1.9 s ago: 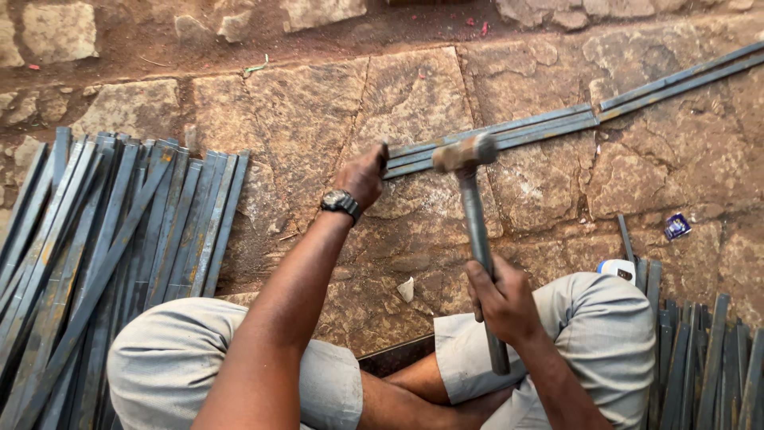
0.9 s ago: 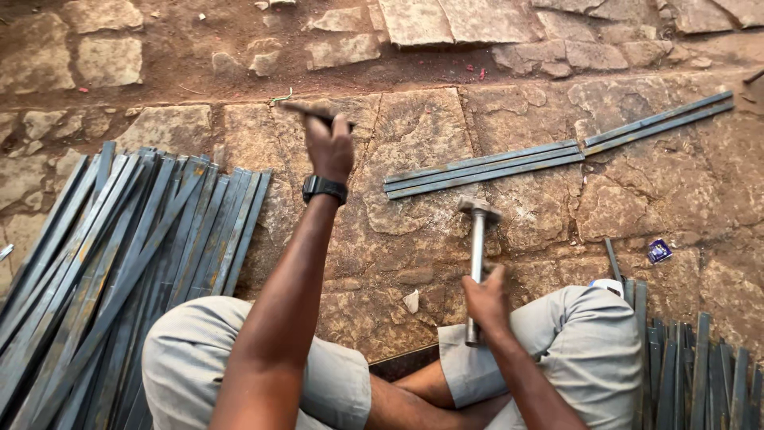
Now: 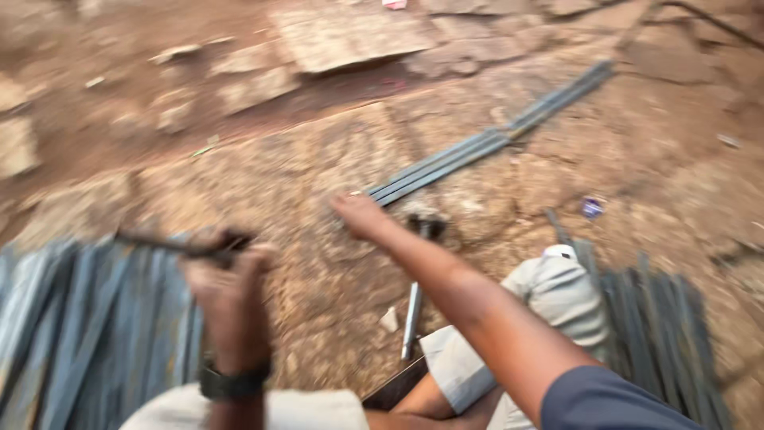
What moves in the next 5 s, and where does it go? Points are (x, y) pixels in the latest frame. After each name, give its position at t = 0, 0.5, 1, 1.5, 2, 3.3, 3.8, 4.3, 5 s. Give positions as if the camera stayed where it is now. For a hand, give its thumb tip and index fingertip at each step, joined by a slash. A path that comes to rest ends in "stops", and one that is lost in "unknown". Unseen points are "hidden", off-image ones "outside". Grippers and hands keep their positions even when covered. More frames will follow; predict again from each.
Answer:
dark metal chisel: (185, 246) (187, 235) (189, 235) (195, 237) hidden (388, 274) (405, 259) (390, 264) (382, 265)
bunch of three flat steel bars: (427, 170) (433, 173) (433, 173) (464, 173) (571, 119) (551, 104) stops
small bunch of flat steel bars: (203, 301) (203, 301) (203, 301) (203, 301) (203, 301) (203, 301) (203, 301) (180, 301) (167, 306)
left hand: (207, 230)/(205, 235) (213, 216)/(198, 220) (216, 218)/(204, 223) (219, 221)/(222, 224) (223, 224)/(228, 229) (394, 285)/(394, 264) (155, 250)/(123, 254) (197, 291)/(180, 287) (182, 284)/(181, 286)
right hand: (355, 224)/(329, 199) (367, 230)/(356, 217) (366, 234)/(361, 231) (384, 256)/(412, 250) (501, 178)/(505, 168) (398, 262)/(391, 276) (402, 248)/(402, 251) (386, 259)/(388, 263) (380, 264)/(380, 264)

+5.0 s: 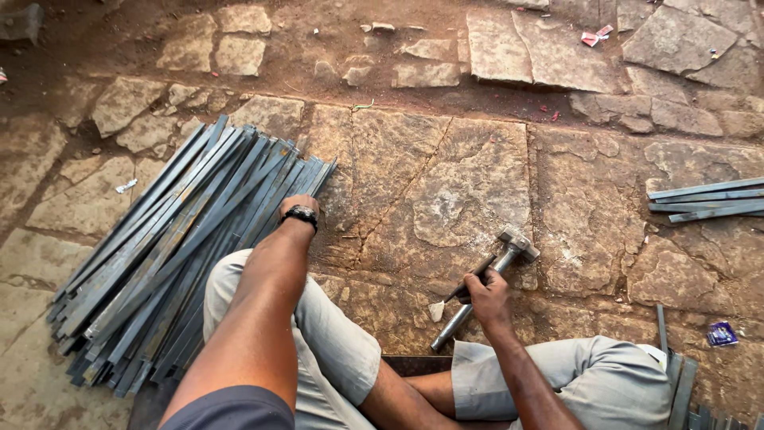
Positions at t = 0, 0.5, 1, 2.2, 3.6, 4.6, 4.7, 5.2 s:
dark metal chisel: (470, 278) (491, 276) (542, 275) (520, 271) (516, 267) stops
small bunch of flat steel bars: (292, 217) (342, 213) (426, 228) (428, 229) (402, 226) (374, 237) stops
left hand: (309, 208)/(307, 210) (350, 211)/(351, 201) (460, 218)/(472, 208) (422, 223)/(429, 215) (408, 221)/(404, 213) (402, 236)/(394, 220) (400, 237)/(392, 220) (398, 242)/(387, 223)
right hand: (470, 275)/(469, 276) (490, 270)/(487, 274) (545, 269)/(540, 270) (521, 264)/(518, 264) (520, 260)/(513, 263) (511, 267)/(507, 269) stops

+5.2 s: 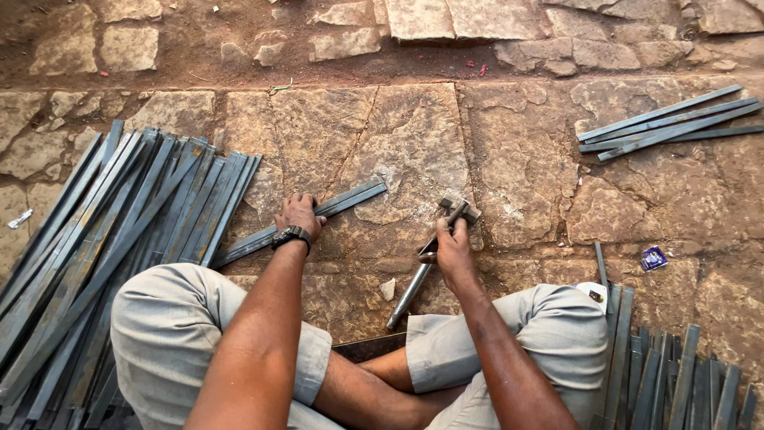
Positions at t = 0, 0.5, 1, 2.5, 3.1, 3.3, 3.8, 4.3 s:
steel-handled hammer: (426, 266) (426, 266) (437, 254) (436, 245) (431, 171) (425, 196) (467, 265) (465, 263)
dark metal chisel: (443, 228) (408, 205) (365, 156) (368, 160) (391, 170) (388, 172) (375, 161) (379, 162)
left hand: (328, 220)/(314, 202) (414, 217)/(414, 216) (378, 163)/(369, 157) (376, 175)/(373, 163) (387, 169)/(388, 168) (384, 173)/(386, 165) (388, 171)/(381, 164) (387, 181)/(385, 167)
right hand: (441, 222)/(440, 225) (415, 234)/(434, 215) (418, 269)/(447, 260) (434, 239)/(428, 250) (418, 190)/(421, 200) (419, 202)/(425, 216) (461, 252)/(458, 265) (458, 249)/(454, 262)

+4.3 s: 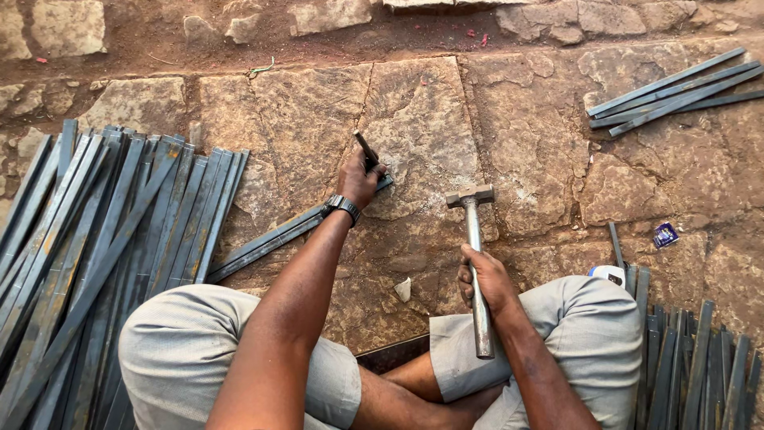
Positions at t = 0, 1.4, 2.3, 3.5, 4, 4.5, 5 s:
steel-handled hammer: (477, 263) (512, 238) (707, 421) (561, 222) (539, 222) (534, 222) (526, 223)
dark metal chisel: (369, 153) (390, 172) (307, 143) (366, 167) (352, 178) (353, 175) (345, 177)
small bunch of flat steel bars: (298, 228) (298, 228) (298, 228) (371, 193) (374, 181) (378, 173) (373, 173)
left hand: (379, 173)/(376, 157) (388, 172)/(387, 171) (315, 169)/(291, 150) (364, 196)/(361, 175) (353, 197)/(343, 186) (359, 191)/(344, 181) (354, 190)/(339, 181)
right hand: (466, 247)/(462, 259) (483, 265)/(481, 272) (548, 279)/(546, 285) (526, 233)/(537, 234) (517, 230)/(522, 231) (510, 229)/(517, 232) (506, 228)/(511, 230)

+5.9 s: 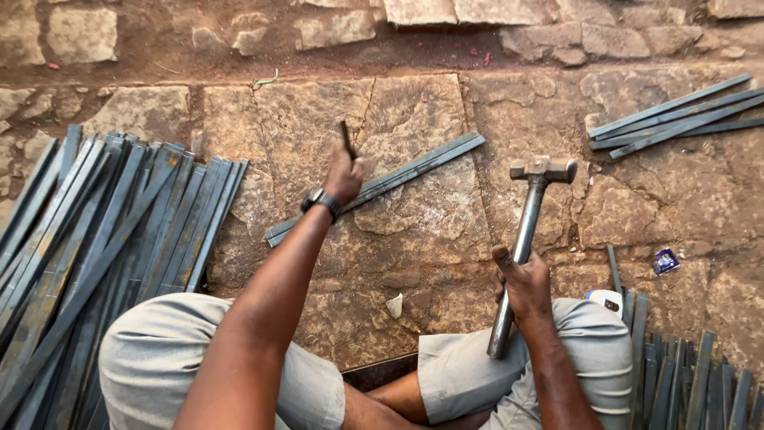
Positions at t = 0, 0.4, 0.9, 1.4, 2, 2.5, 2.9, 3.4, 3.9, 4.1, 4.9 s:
steel-handled hammer: (523, 246) (517, 244) (515, 245) (513, 247) (493, 228) (437, 220) (464, 279) (455, 274) (455, 277) (456, 277) (448, 224)
dark metal chisel: (349, 145) (354, 149) (354, 150) (357, 151) (380, 164) (379, 166) (368, 156) (368, 156) (370, 157) (373, 158) (387, 176)
left hand: (357, 163)/(357, 155) (370, 162)/(366, 159) (370, 162)/(363, 156) (371, 164)/(364, 155) (381, 167)/(379, 164) (379, 171)/(381, 164) (383, 173)/(374, 162) (380, 177)/(378, 163) (378, 176)/(378, 164) (379, 173)/(381, 163) (383, 179)/(385, 173)
right hand: (501, 251)/(507, 251) (496, 253)/(503, 255) (494, 254)/(500, 255) (491, 256)/(498, 258) (460, 269)/(465, 270) (428, 229)/(432, 245) (452, 272)/(454, 294) (445, 268)/(447, 291) (445, 272)/(444, 289) (444, 274)/(443, 289) (434, 225)/(437, 240)

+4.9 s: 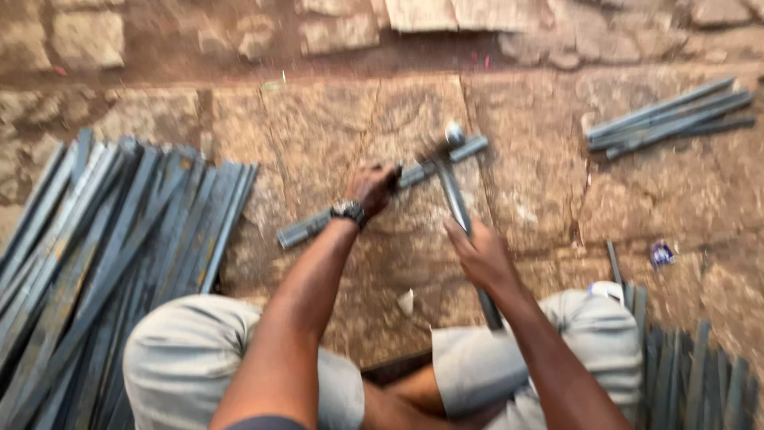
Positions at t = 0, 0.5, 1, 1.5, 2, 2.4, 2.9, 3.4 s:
steel-handled hammer: (462, 221) (514, 274) (493, 276) (488, 273) (482, 276) (483, 277) (479, 276) (475, 277)
dark metal chisel: (395, 176) (331, 164) (335, 187) (357, 171) (359, 172) (356, 157) stops
small bunch of flat steel bars: (384, 190) (387, 189) (392, 184) (444, 155) (455, 151) (475, 144) stops
left hand: (392, 179)/(394, 173) (324, 197)/(324, 177) (338, 213)/(336, 195) (364, 205)/(363, 162) (364, 190)/(357, 180) (365, 183)/(362, 169) (373, 170)/(371, 160) (368, 173)/(367, 162)
right hand: (449, 222)/(451, 236) (502, 257)/(502, 276) (483, 258)/(478, 276) (477, 259)/(479, 277) (470, 265)/(469, 281) (471, 265)/(471, 283) (469, 266)/(467, 282) (464, 268)/(462, 282)

